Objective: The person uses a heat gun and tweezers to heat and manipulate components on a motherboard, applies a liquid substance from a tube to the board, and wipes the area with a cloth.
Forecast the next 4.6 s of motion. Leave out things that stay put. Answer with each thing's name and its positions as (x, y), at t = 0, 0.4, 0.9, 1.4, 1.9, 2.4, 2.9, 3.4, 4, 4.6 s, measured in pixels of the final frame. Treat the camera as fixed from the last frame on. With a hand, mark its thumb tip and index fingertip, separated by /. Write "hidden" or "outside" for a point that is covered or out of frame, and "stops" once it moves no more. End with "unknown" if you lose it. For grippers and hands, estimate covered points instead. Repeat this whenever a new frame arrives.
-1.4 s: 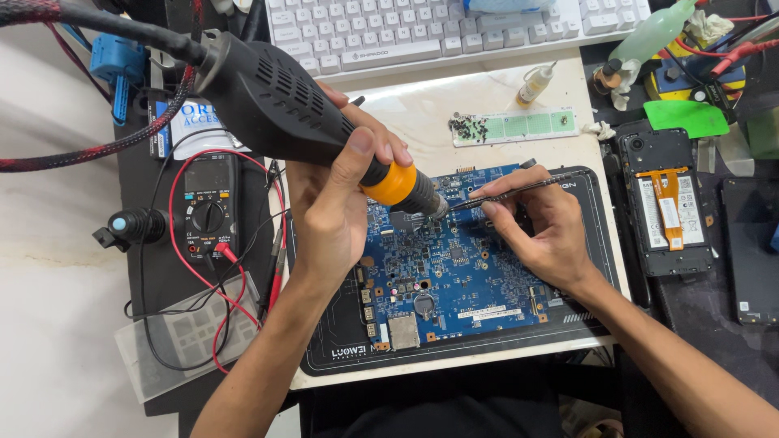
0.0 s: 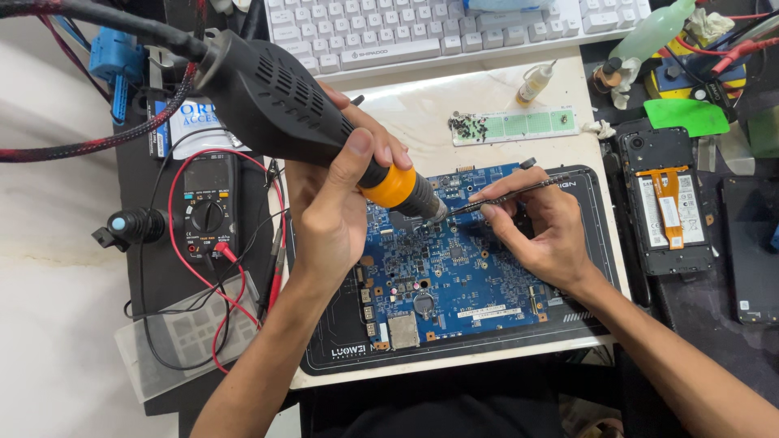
black and orange heat gun: (310, 124) (309, 125) (310, 126) (309, 125) (310, 126) (301, 126) (307, 123) (292, 117) (283, 118) (299, 124)
dark metal tweezers: (506, 197) (512, 193) (512, 193) (511, 194) (512, 192) (623, 147) (686, 149) (594, 73) (565, 112) (530, 145)
small yellow flux bottle: (534, 84) (534, 84) (534, 84) (534, 84) (534, 84) (534, 84) (534, 84) (534, 84) (524, 128) (500, 164)
left hand: (362, 140)/(349, 111) (360, 138)/(345, 112) (362, 140)/(347, 113) (362, 140)/(347, 114) (362, 138)/(346, 112) (346, 138)/(334, 111) (340, 124)/(327, 98) (328, 120)/(317, 94) (329, 128)/(316, 101) (342, 134)/(328, 109)
right hand: (487, 215)/(491, 197) (488, 211)/(491, 193) (488, 211)/(491, 194) (488, 211)/(492, 194) (488, 210)/(493, 194) (582, 160)/(601, 140) (678, 148)/(673, 140) (554, 109)/(576, 71) (529, 148)/(539, 120) (514, 173)/(512, 143)

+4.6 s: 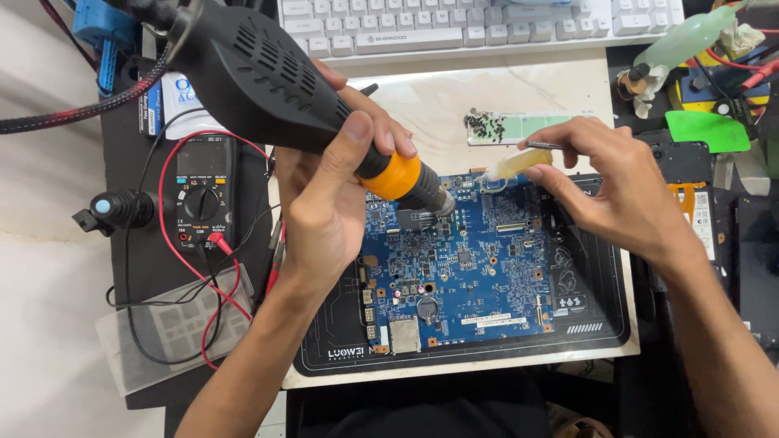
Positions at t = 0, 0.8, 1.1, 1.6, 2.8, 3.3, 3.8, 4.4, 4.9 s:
dark metal tweezers: (550, 146) (532, 172) (532, 171) (533, 170) (540, 171) (536, 173) (560, 155) (598, 116) (600, 90)
small yellow flux bottle: (516, 164) (512, 171) (512, 171) (511, 170) (518, 171) (516, 172) (539, 155) (571, 93) (543, 82)
right hand: (530, 175)/(530, 143) (527, 182)/(517, 160) (531, 182)/(518, 161) (531, 181)/(517, 159) (538, 181)/(527, 159) (534, 185)/(522, 162) (540, 176)/(549, 146) (571, 121)/(582, 95) (568, 103)/(596, 73)

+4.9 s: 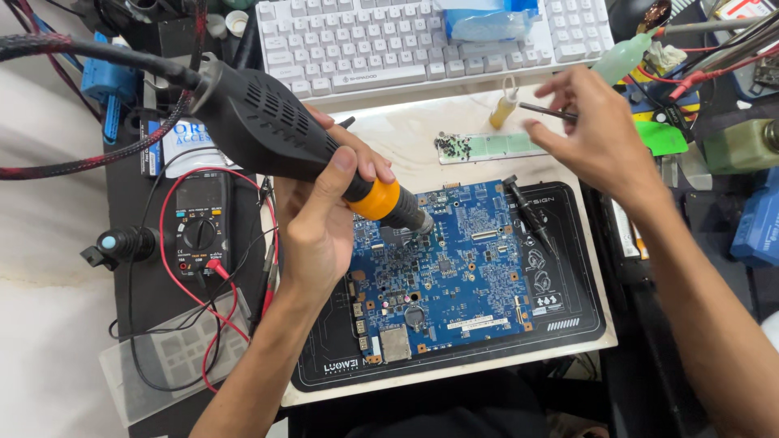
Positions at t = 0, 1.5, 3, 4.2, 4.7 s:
black and orange heat gun: (301, 146) (558, 93) (328, 98) (336, 124) (336, 128)
dark metal tweezers: (551, 112) (662, 166) (547, 159) (521, 167) (529, 162)
left hand: (346, 155)/(332, 132) (606, 107)/(576, 58) (362, 126)/(339, 60) (370, 140)/(353, 92) (372, 144)/(352, 98)
right hand: (527, 125)/(547, 98) (645, 175)/(653, 166) (537, 168)/(546, 156) (512, 174)/(521, 160) (519, 169)/(532, 156)

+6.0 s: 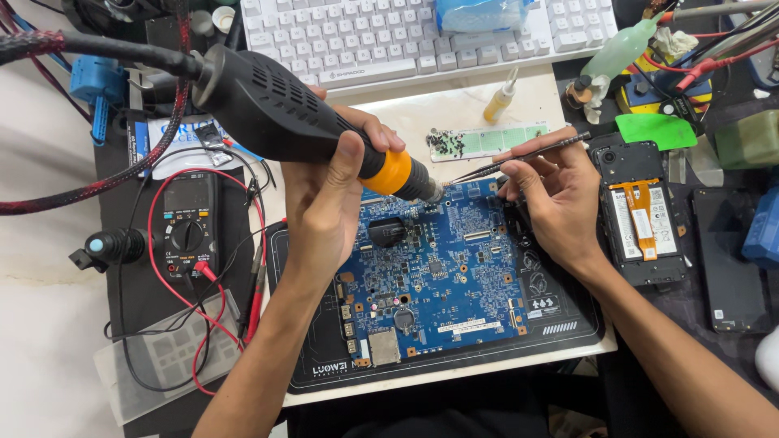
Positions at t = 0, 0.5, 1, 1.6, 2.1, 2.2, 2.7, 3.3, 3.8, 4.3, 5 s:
dark metal tweezers: (519, 159) (519, 161) (519, 161) (516, 164) (512, 167) (511, 167) (511, 169) (510, 169) (510, 170) (507, 173) (501, 176)
right hand: (509, 166)/(520, 150) (508, 168)/(518, 154) (509, 168)/(519, 154) (506, 172)/(517, 158) (503, 175)/(511, 162) (503, 176)/(510, 163) (503, 177)/(511, 163) (501, 180)/(509, 164) (501, 177)/(510, 165) (496, 182)/(506, 167) (488, 186)/(498, 172)

